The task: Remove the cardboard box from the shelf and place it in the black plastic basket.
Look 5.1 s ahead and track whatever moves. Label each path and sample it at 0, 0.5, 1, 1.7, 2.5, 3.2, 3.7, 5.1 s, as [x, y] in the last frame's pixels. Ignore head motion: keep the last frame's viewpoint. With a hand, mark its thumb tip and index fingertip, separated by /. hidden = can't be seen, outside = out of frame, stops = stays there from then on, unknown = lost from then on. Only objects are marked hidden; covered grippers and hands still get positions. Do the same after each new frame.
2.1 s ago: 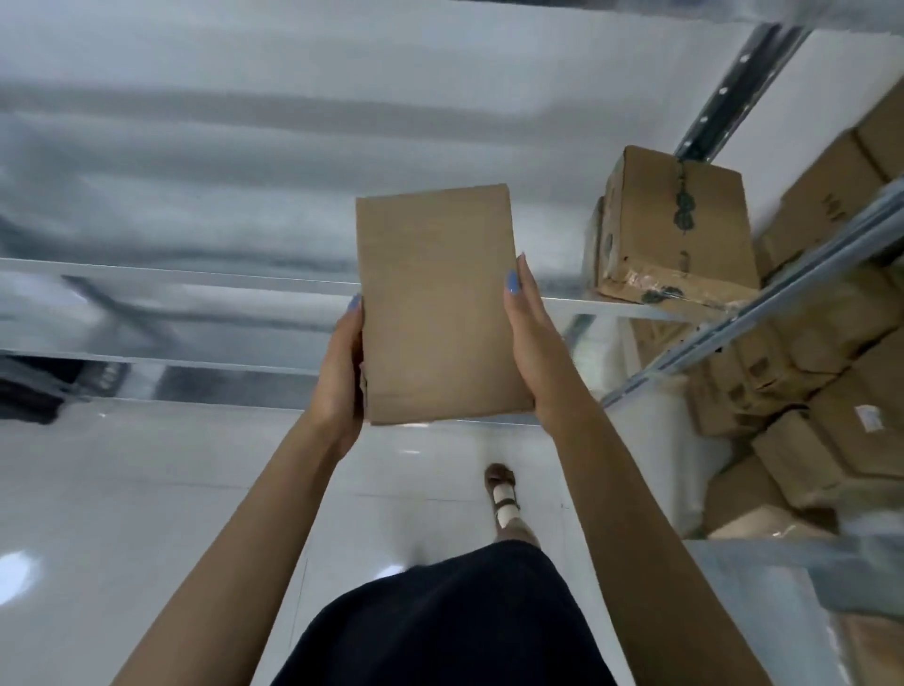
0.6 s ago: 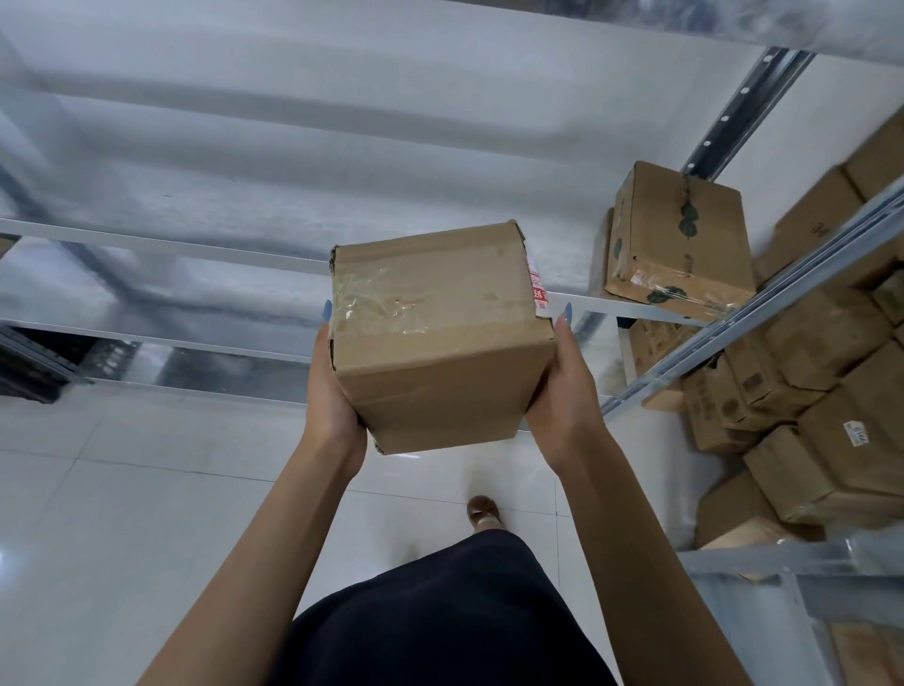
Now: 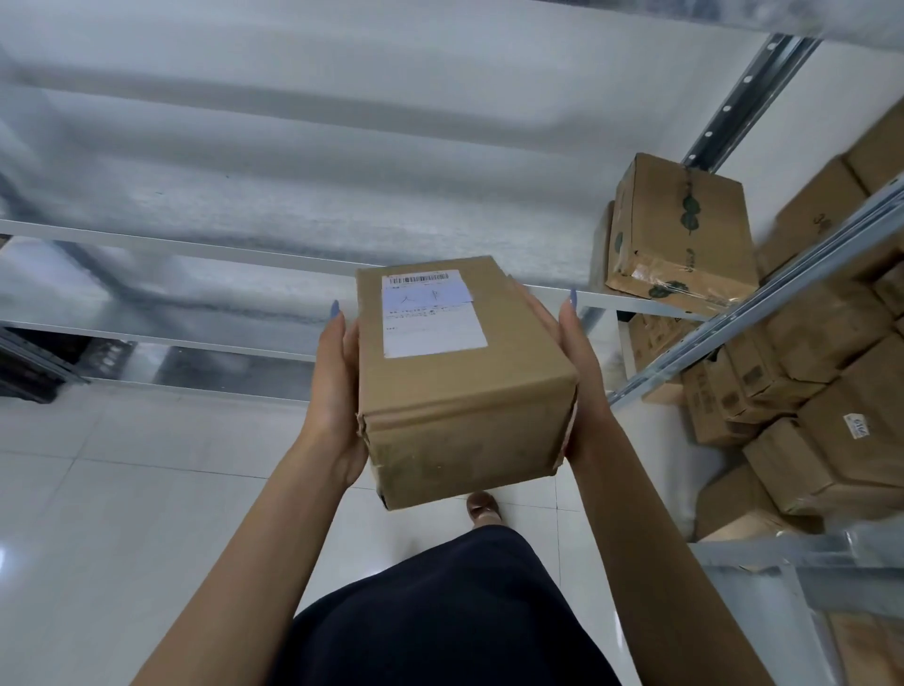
plain cardboard box with white label: [463, 375] [449, 349] [292, 331] outside outside outside outside outside
left hand: [349, 305]/[415, 318] [374, 298]/[390, 291] [216, 300]/[285, 292] outside outside outside outside outside
right hand: [563, 299]/[508, 290] [552, 290]/[492, 282] [402, 277]/[327, 294] outside outside outside outside outside

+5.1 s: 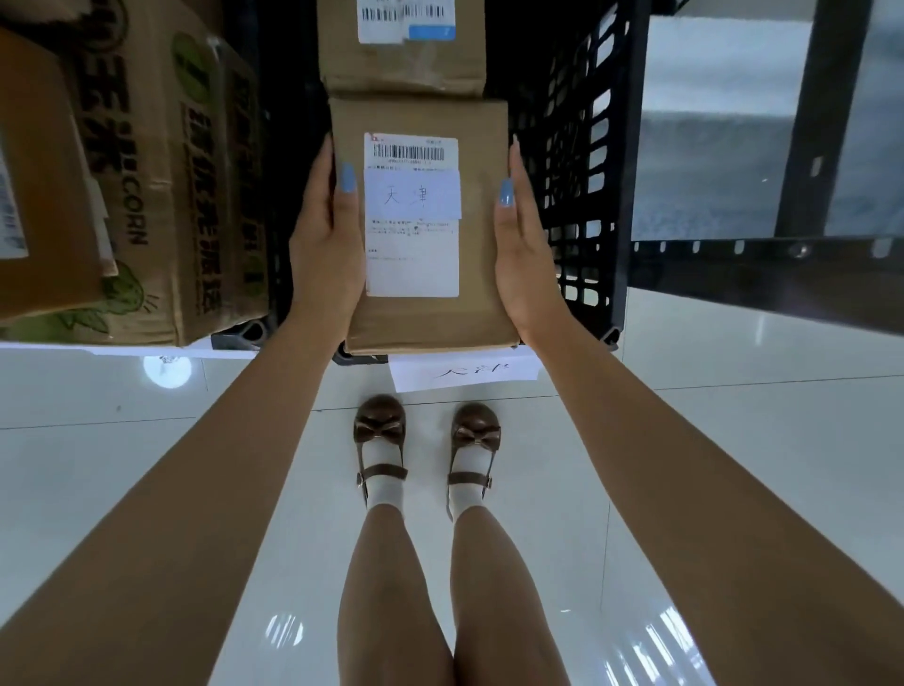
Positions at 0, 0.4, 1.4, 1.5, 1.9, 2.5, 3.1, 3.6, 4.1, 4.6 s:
plain cardboard box with white label: [424, 226] [420, 240] stops
left hand: [340, 182]/[325, 143] [365, 212]/[327, 165] unknown
right hand: [503, 192]/[514, 156] [474, 219]/[495, 184] unknown

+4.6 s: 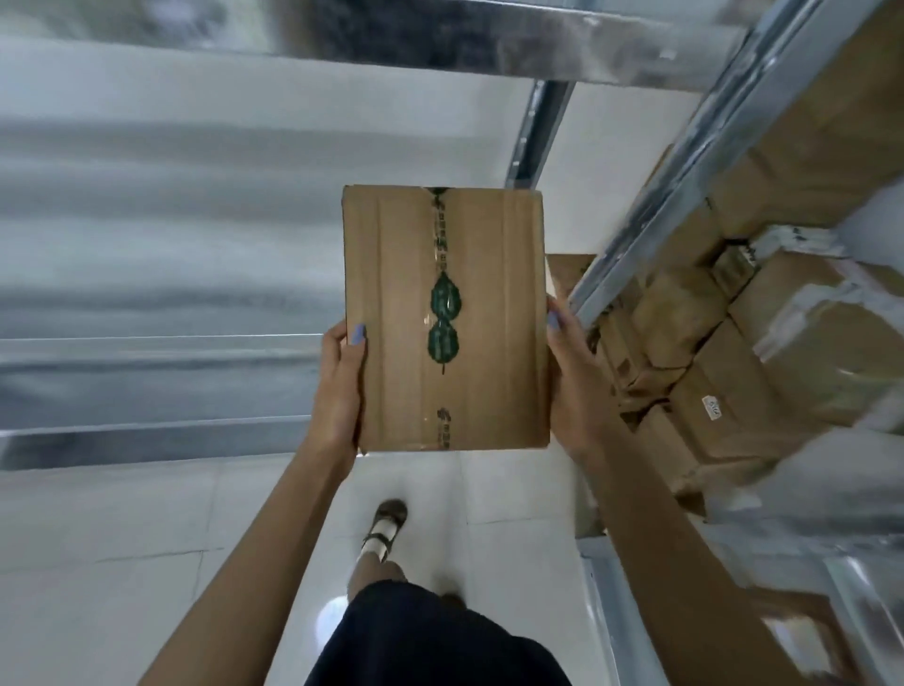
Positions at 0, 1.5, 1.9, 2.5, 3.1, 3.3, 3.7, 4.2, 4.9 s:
cardboard box with green leaf print: [446, 318] hidden [473, 444] [139, 542] outside outside outside outside outside

